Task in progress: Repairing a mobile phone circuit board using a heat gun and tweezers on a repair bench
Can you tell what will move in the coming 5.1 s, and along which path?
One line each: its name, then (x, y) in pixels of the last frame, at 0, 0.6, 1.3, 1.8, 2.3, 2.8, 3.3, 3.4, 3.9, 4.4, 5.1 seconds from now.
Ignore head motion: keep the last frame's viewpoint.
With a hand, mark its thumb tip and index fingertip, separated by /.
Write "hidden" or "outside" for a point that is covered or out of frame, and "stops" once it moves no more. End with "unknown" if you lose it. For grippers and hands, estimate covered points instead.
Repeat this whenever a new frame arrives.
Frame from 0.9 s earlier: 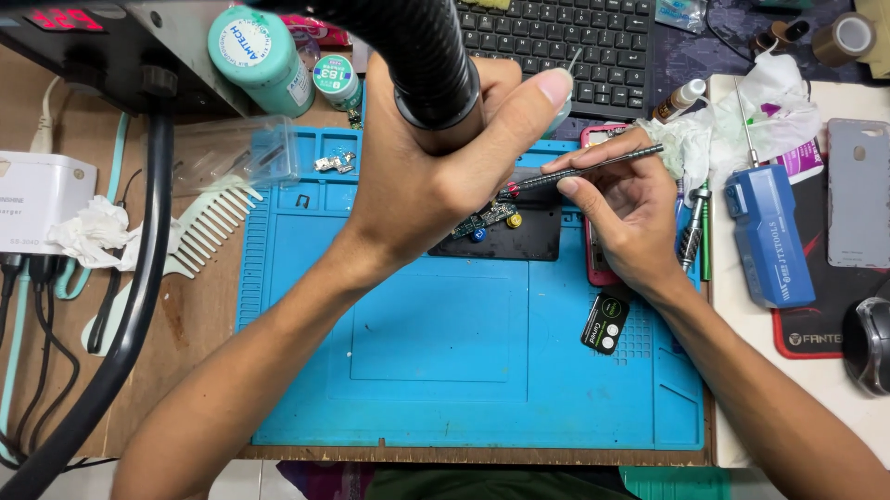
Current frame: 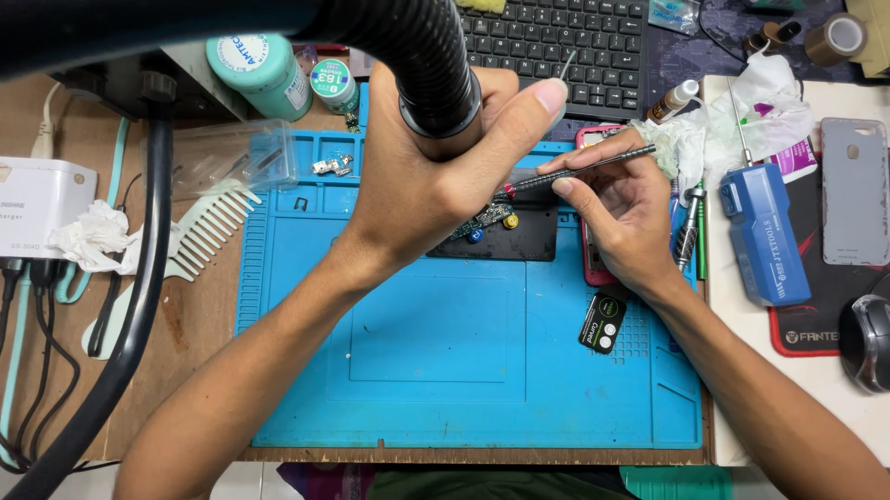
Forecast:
black tweezers: (572, 171) (573, 170) (573, 170) (569, 175) (558, 182) stops
right hand: (559, 179)/(577, 166) (560, 178)/(576, 167) (560, 177)/(577, 167) (557, 183)/(572, 170) (549, 191)/(563, 178) stops

